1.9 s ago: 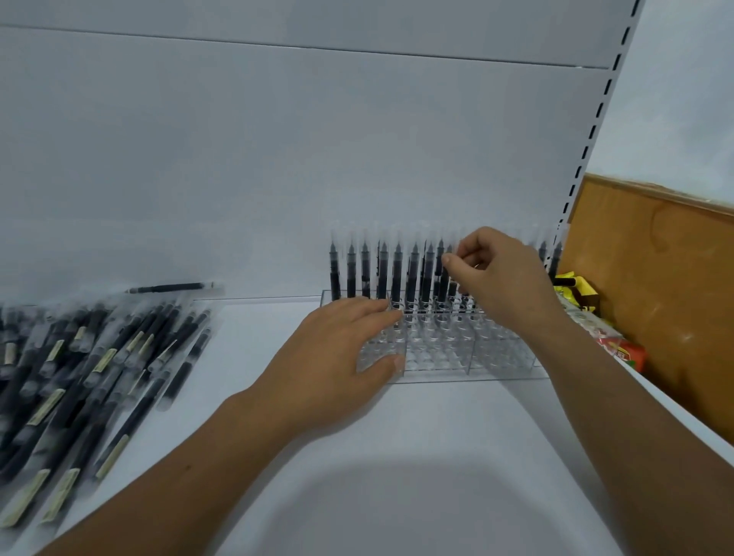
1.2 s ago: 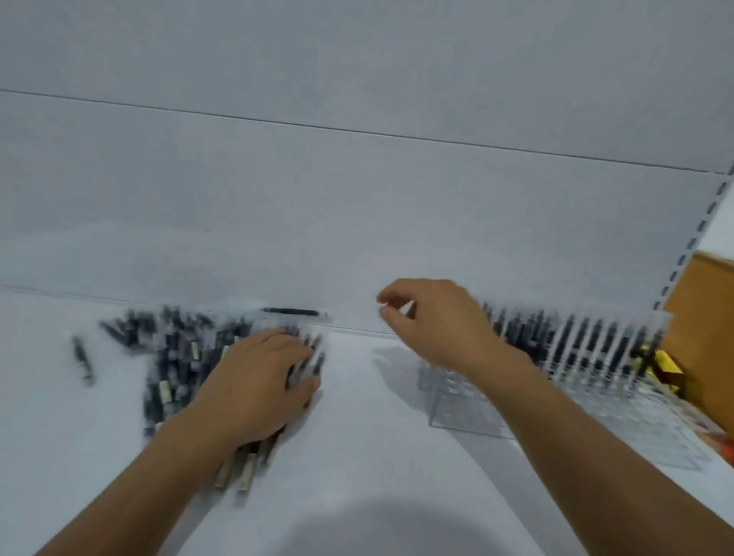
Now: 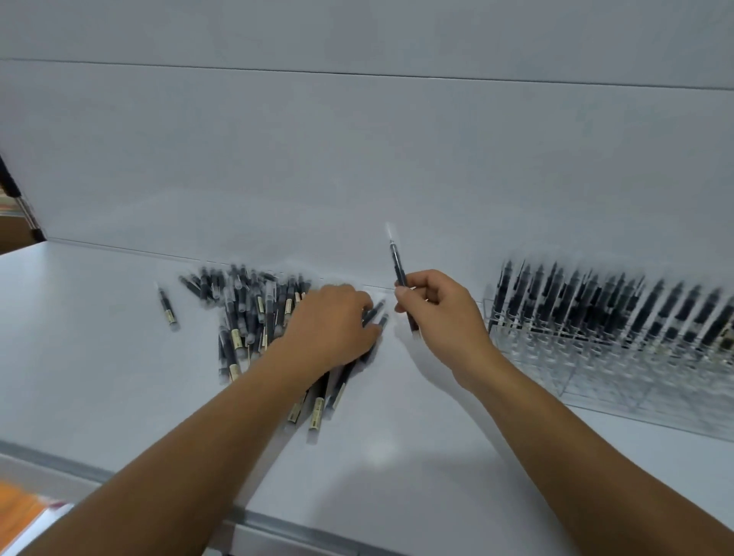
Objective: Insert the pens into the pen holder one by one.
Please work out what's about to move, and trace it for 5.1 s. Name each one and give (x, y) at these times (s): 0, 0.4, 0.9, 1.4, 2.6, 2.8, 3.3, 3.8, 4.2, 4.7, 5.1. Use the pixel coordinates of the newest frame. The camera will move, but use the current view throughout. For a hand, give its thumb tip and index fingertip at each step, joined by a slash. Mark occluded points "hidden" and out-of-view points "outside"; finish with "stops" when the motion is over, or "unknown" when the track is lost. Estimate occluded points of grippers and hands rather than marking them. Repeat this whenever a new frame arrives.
black pen with clear cap: (401, 279) (420, 279) (419, 273) (547, 259) (661, 284) (636, 304) (633, 311) (659, 314) stops
black pen with clear cap: hidden (375, 335) (383, 327) (462, 281) (633, 278) (636, 282) (639, 289) (658, 290) (698, 281) (657, 309) (653, 317)
black pen with clear cap: hidden hidden hidden (457, 260) (621, 257) (624, 259) (630, 264) (639, 273) stops
left hand: (382, 321)/(364, 317) (381, 335)/(365, 329) (390, 326)/(372, 323) (465, 276)/(457, 291) (632, 285)/(635, 279) (634, 289)/(634, 283) (639, 295)/(635, 286) (643, 302)/(642, 294) (640, 302)/(638, 292) stops
right hand: (399, 287)/(395, 286) (418, 285)/(412, 282) (419, 283)/(412, 280) (544, 273)/(540, 271) (649, 287)/(663, 284) (625, 310)/(640, 310) (620, 322)/(638, 327) (662, 279)/(655, 281) (700, 268)/(702, 267) (645, 308)/(660, 307) (637, 320)/(656, 327)

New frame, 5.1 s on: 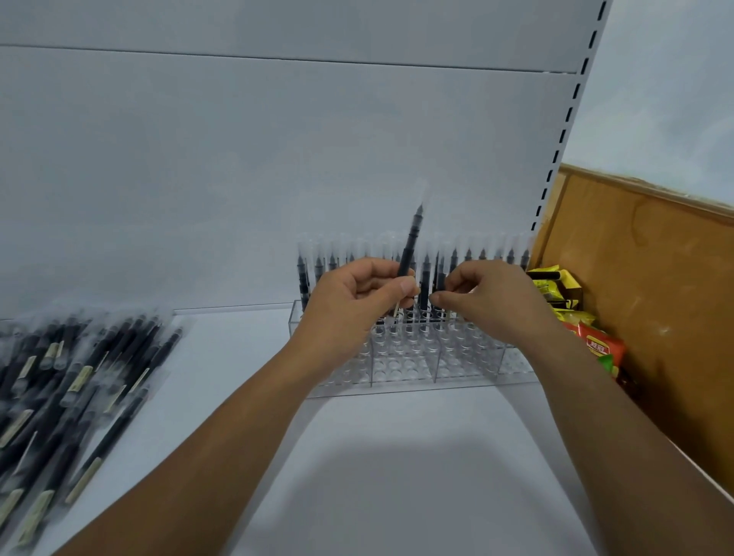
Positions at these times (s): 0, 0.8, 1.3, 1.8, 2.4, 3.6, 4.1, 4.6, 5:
black pen with clear cap: (408, 252) (479, 229) (465, 267) (455, 286) (405, 288) hidden hidden hidden hidden
black pen with clear cap: hidden hidden hidden hidden hidden (167, 452) (155, 435) (157, 394) (349, 308)
black pen with clear cap: hidden hidden hidden hidden hidden hidden (68, 467) (36, 449) (279, 328)
black pen with clear cap: hidden hidden hidden hidden hidden hidden (49, 473) (6, 459) (262, 337)
left hand: (410, 281)/(409, 272) (427, 293)/(432, 281) (443, 344)/(430, 309) (442, 347)/(429, 311) (293, 364)/(305, 330) (103, 455)/(56, 434) (84, 462)/(59, 465) (50, 457)/(41, 425) (277, 343)/(287, 326)
right hand: (428, 293)/(443, 295) (491, 208)/(491, 214) (463, 248)/(472, 250) (448, 279)/(463, 283) (396, 288)/(411, 301) (149, 434)/(157, 429) (142, 407)/(148, 399) (144, 361)/(158, 348) (338, 295)/(349, 280)

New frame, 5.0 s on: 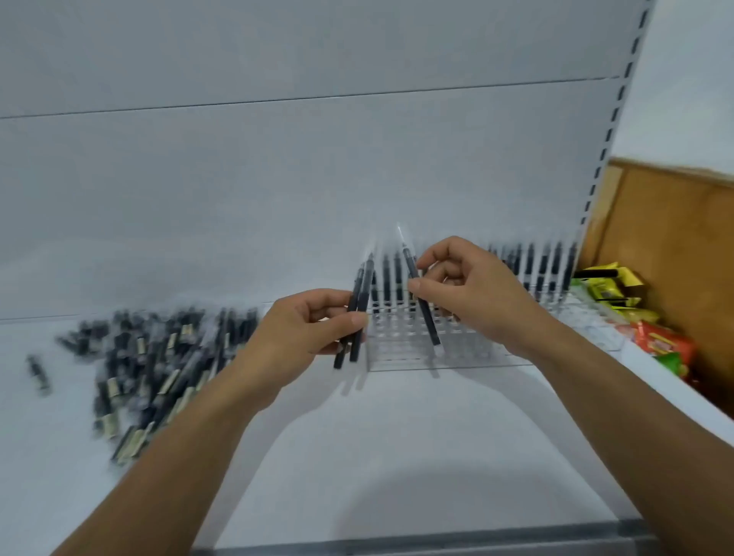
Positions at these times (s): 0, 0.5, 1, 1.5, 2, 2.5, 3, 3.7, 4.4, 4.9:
black pen with clear cap: (419, 289) (556, 239) (522, 260) (521, 271) (526, 271) (526, 271) (526, 271) hidden hidden hidden
black pen with clear cap: (362, 306) (488, 254) (484, 262) (490, 267) (496, 271) (568, 235) (534, 271) hidden hidden hidden
black pen with clear cap: (350, 313) (476, 264) (472, 270) (476, 274) (481, 278) (487, 281) (488, 281) (491, 287) (568, 250) (551, 274)
left hand: (362, 317)/(369, 305) (495, 267)/(486, 255) (487, 277)/(483, 265) (490, 280)/(488, 267) (493, 285)/(495, 271) (498, 286)/(502, 274) (500, 287)/(503, 277) (504, 290)/(507, 278) (523, 334)/(510, 289) (505, 330)/(511, 295)
right hand: (408, 280)/(416, 268) (550, 237)/(555, 233) (514, 260)/(525, 258) (513, 268)/(525, 267) (529, 244)/(526, 261) (582, 218)/(578, 222) (532, 257)/(539, 261) (503, 271)/(499, 268) (575, 234)/(577, 237) (548, 259)/(554, 262)

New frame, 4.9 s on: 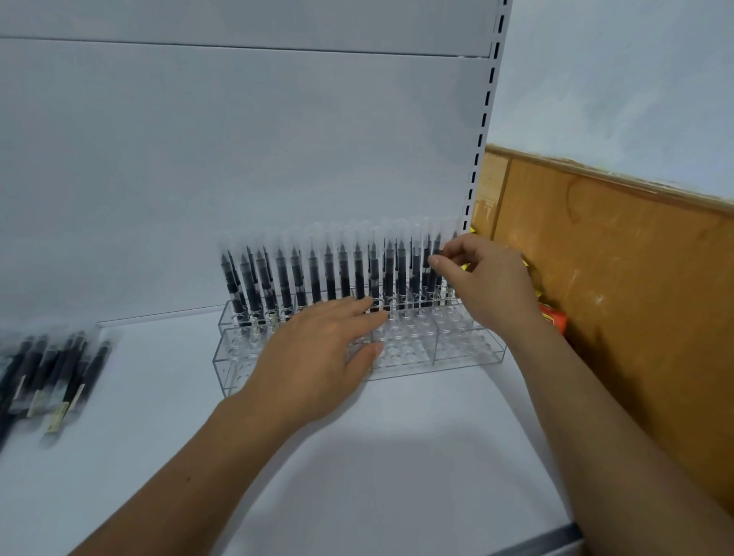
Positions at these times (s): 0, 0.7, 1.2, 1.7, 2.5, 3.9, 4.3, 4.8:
black pen with clear cap: hidden hidden hidden (94, 389) (104, 367) (234, 267) (434, 252) (466, 234)
black pen with clear cap: hidden hidden hidden hidden hidden (154, 297) (376, 301) (392, 321)
black pen with clear cap: hidden hidden (30, 401) (30, 401) (81, 385) (165, 308) (370, 313) (382, 331)
left hand: (384, 337)/(391, 295) (376, 340)/(379, 288) outside/(13, 396) outside/(2, 366) (100, 364)/(35, 376) (186, 320)/(195, 326) (385, 327)/(388, 329) (395, 360)/(400, 349)
right hand: (430, 252)/(437, 254) (433, 258)/(443, 267) (73, 402)/(80, 405) (65, 404)/(84, 408) (100, 373)/(112, 357) (237, 309)/(237, 292) (425, 272)/(429, 276) (451, 247)/(455, 241)

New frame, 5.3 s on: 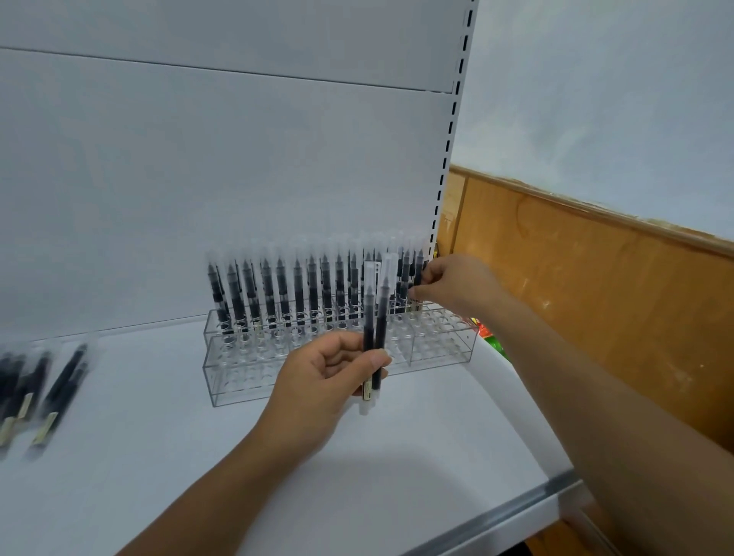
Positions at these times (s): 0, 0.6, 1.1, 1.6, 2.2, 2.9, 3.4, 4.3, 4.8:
black pen with clear cap: (382, 324) (370, 323) (447, 233) (431, 257) (428, 271) stops
black pen with clear cap: (368, 335) (360, 332) (362, 332) (364, 334) (366, 335) (357, 326) (245, 281) (202, 302) (204, 310)
left hand: (382, 358)/(384, 351) (376, 352)/(376, 344) (378, 355)/(381, 340) (380, 357)/(384, 341) (383, 359)/(384, 341) (372, 350)/(371, 338) (253, 313)/(252, 302) (209, 351)/(203, 312) (208, 349)/(203, 311)
right hand: (408, 288)/(427, 294) (376, 324)/(369, 324) (443, 235)/(440, 236) (426, 256)/(430, 257) (424, 269)/(434, 279) (417, 270)/(413, 272) (255, 252)/(268, 268) (200, 274)/(214, 282) (201, 293)/(217, 293)

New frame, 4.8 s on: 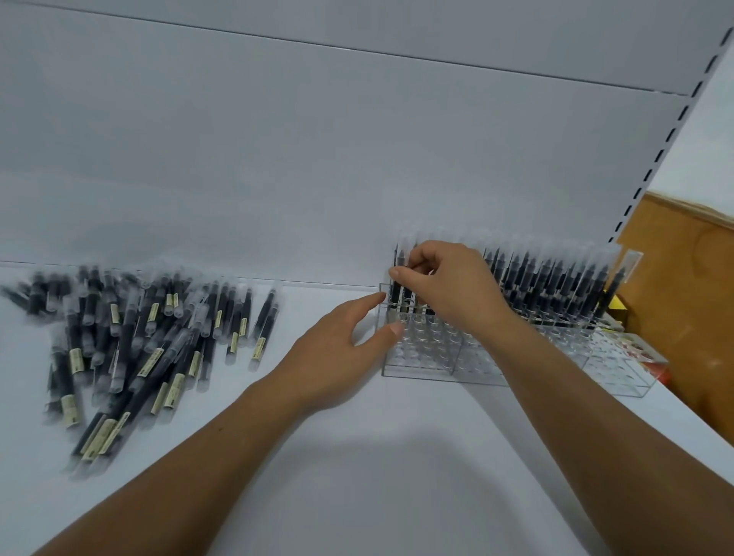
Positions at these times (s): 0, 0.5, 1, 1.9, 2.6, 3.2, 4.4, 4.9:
black pen with clear cap: hidden hidden (262, 325) (313, 299) (306, 290) (394, 197) (412, 279) (413, 286)
black pen with clear cap: hidden hidden hidden (280, 323) (270, 313) (340, 244) (375, 290) (378, 293)
black pen with clear cap: hidden hidden hidden (268, 317) (260, 315) (327, 233) (376, 268) (384, 270)
left hand: (398, 317)/(387, 283) (339, 305)/(332, 291) (219, 310)/(214, 299) (293, 309)/(251, 309) (279, 306)/(256, 305) (343, 232)/(343, 238) (381, 284)/(385, 277) (386, 286)/(393, 277)
right hand: (390, 266)/(404, 269) (380, 271)/(383, 278) (250, 330)/(278, 343) (308, 307)/(294, 319) (298, 300)/(290, 312) (385, 224)/(384, 228) (408, 274)/(420, 292) (413, 275)/(413, 277)

